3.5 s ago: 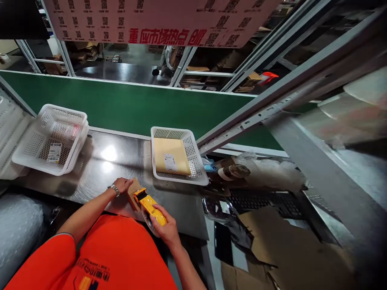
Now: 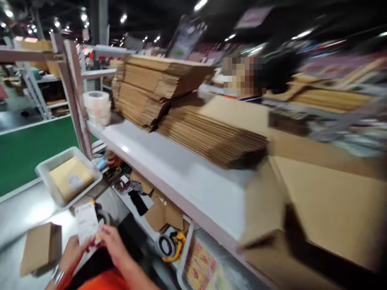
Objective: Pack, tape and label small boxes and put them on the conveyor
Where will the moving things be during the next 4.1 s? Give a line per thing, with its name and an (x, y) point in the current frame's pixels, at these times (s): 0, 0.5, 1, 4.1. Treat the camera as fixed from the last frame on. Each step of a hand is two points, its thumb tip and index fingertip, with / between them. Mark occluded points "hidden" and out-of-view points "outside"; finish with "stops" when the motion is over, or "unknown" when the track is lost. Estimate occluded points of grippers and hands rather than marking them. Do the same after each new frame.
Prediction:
white shipping label: (87, 222) (83, 220) (59, 230) (40, 244)
left hand: (105, 226)/(96, 241) (91, 230)/(88, 237) (60, 244)/(62, 248) (36, 244)/(39, 244)
right hand: (97, 227)/(96, 237) (91, 230)/(90, 233) (58, 249)/(64, 246) (33, 246)/(42, 243)

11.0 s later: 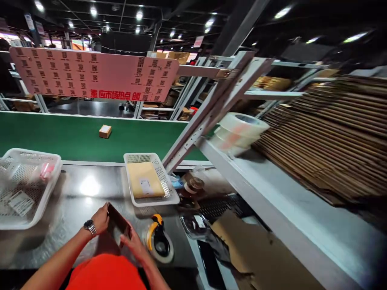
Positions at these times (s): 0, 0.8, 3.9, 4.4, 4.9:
small brown cardboard box: (117, 225) (115, 226) hidden (113, 233) (121, 235)
yellow tape dispenser: (159, 239) (159, 239) hidden (126, 236) (152, 259)
left hand: (108, 218)/(110, 203) (115, 224)/(110, 206) unknown
right hand: (120, 237)/(118, 220) (125, 221)/(121, 217) unknown

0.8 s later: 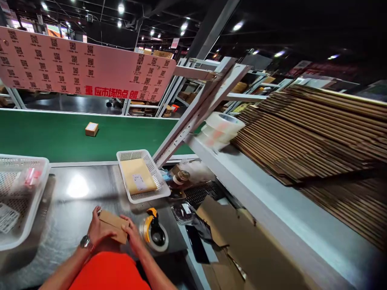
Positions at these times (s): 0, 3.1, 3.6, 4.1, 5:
small brown cardboard box: (113, 226) hidden (112, 234) (121, 235) (113, 227)
yellow tape dispenser: (154, 230) hidden (128, 235) (154, 254) (144, 224)

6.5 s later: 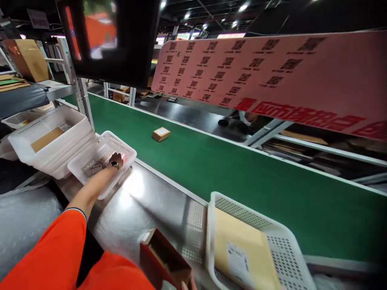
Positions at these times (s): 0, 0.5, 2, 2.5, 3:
small brown cardboard box: hidden (161, 258) (158, 248) (153, 244) (153, 243)
pink item in clear plastic bag: hidden hidden (164, 248) (153, 239) hidden

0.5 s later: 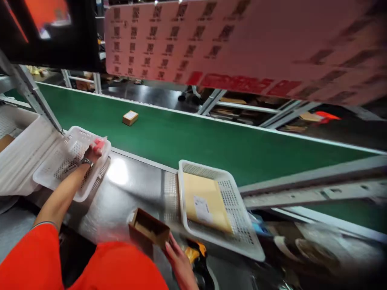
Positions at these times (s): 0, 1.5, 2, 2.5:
small brown cardboard box: (149, 231) (145, 225) (141, 222) (141, 221)
pink item in clear plastic bag: hidden (149, 223) (140, 218) hidden
right hand: (165, 239)/(163, 232) (148, 224)/(153, 220) unknown

